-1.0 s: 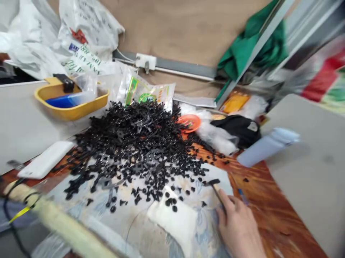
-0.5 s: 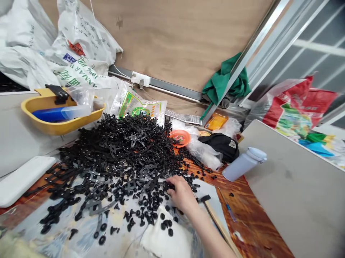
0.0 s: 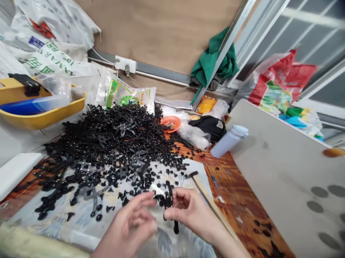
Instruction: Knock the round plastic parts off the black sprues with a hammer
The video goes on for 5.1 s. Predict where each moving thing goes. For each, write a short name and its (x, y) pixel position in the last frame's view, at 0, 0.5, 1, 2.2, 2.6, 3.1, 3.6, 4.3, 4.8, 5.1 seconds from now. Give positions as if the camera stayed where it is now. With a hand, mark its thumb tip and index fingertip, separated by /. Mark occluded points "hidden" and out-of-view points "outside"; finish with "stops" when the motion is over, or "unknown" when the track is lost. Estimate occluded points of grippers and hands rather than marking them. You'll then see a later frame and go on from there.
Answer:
small hammer with wooden handle: (211, 205) (211, 205) (211, 205) (213, 199) (218, 198) (232, 218) (239, 223) (243, 224) (245, 223) (269, 232)
black plastic sprue with jointed arms: (170, 205) (164, 238) (140, 245) (138, 249) (138, 253) (141, 253) (139, 251) (139, 253) (137, 251) (135, 245)
left hand: (157, 223)/(156, 198) (173, 236)/(168, 230) (158, 218)/(152, 230) (155, 212)/(149, 231) (159, 216)/(153, 233) (166, 221)/(157, 234) (167, 220)/(157, 232) (168, 221)/(158, 232) stops
right hand: (162, 212)/(175, 210) (181, 229)/(182, 233) (168, 205)/(166, 204) (194, 192)/(194, 187) (208, 191)/(206, 192) (210, 216)/(207, 226) (207, 222)/(203, 228) (209, 231)/(198, 227) (201, 231)/(189, 209) (205, 231)/(193, 210)

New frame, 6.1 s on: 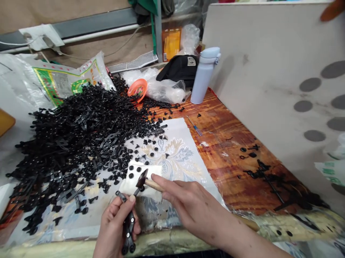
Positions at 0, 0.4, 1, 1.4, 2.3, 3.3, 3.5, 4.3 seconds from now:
small hammer with wooden handle: (165, 191) (162, 191) (168, 188) (173, 182) (173, 181) (166, 180) (169, 182) (168, 177)
black plastic sprue with jointed arms: (128, 221) (125, 223) (118, 208) (139, 197) (141, 191) (142, 195) hidden hidden
left hand: (137, 194)/(133, 206) (134, 193)/(132, 208) (127, 192)/(124, 208) (144, 189)/(134, 204) (147, 185)/(132, 198) (146, 187)/(133, 199) unknown
right hand: (170, 197)/(153, 177) (168, 199)/(150, 182) (171, 191)/(156, 177) (174, 184)/(163, 171) (175, 185)/(163, 171) (173, 185)/(157, 170) (173, 188)/(154, 168) (169, 177)/(156, 168)

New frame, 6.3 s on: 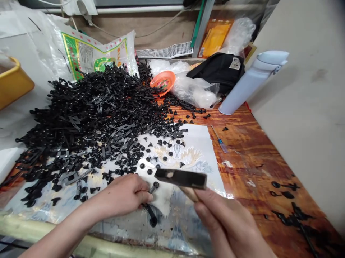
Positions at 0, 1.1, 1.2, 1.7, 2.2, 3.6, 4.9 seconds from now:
small hammer with wooden handle: (198, 202) (200, 194) (201, 204) (172, 217) (152, 211) (175, 189) (187, 195)
black plastic sprue with jointed arms: hidden (145, 208) (144, 209) (133, 202) (127, 250) (141, 222) (145, 219)
right hand: (192, 205)/(173, 179) (196, 193)/(184, 183) (187, 209)/(180, 199) (150, 218)/(156, 208) (121, 252)/(138, 237) (172, 185)/(174, 201) (187, 197)/(181, 205)

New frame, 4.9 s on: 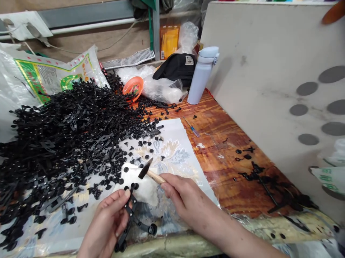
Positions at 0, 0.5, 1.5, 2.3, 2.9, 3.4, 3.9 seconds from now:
small hammer with wooden handle: (164, 183) (162, 184) (156, 177) (142, 181) (144, 179) (155, 174) (150, 183)
black plastic sprue with jointed arms: (132, 217) (132, 213) (127, 223) (118, 221) (112, 219) (118, 211) (119, 210)
left hand: (132, 189)/(128, 200) (135, 188)/(129, 203) (134, 193)/(128, 210) unknown
right hand: (164, 184)/(161, 193) (163, 188)/(155, 189) (146, 185)/(140, 177) (125, 195)/(129, 190) (139, 188)/(139, 188) (148, 177)/(154, 183) (153, 187)/(140, 172)

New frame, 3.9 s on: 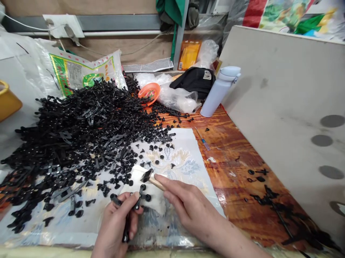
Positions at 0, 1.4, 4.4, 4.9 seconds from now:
small hammer with wooden handle: (164, 189) (164, 191) (186, 191) (186, 191)
left hand: (141, 193)/(134, 207) (140, 192)/(134, 207) (94, 216)/(101, 206) (119, 180)/(124, 182)
right hand: (167, 193)/(154, 176) (167, 196)/(154, 181) (129, 164)/(124, 162) (149, 192)/(135, 177)

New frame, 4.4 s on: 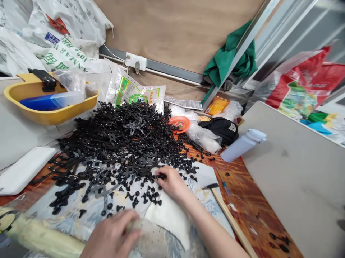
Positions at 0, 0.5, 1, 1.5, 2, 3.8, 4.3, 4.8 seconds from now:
black plastic sprue with jointed arms: hidden hidden hidden hidden hidden hidden (164, 140) (167, 154)
left hand: (133, 221)/(136, 213) (152, 193)/(156, 196) (164, 191)/(169, 196) (168, 204)/(170, 204) (163, 202)/(166, 207) unknown
right hand: (161, 180)/(157, 177) (180, 216)/(172, 196) (186, 213)/(179, 213) (181, 209)/(178, 205) (180, 215)/(175, 212) (183, 221)/(179, 222) (162, 142)/(162, 139) (168, 151)/(168, 151)

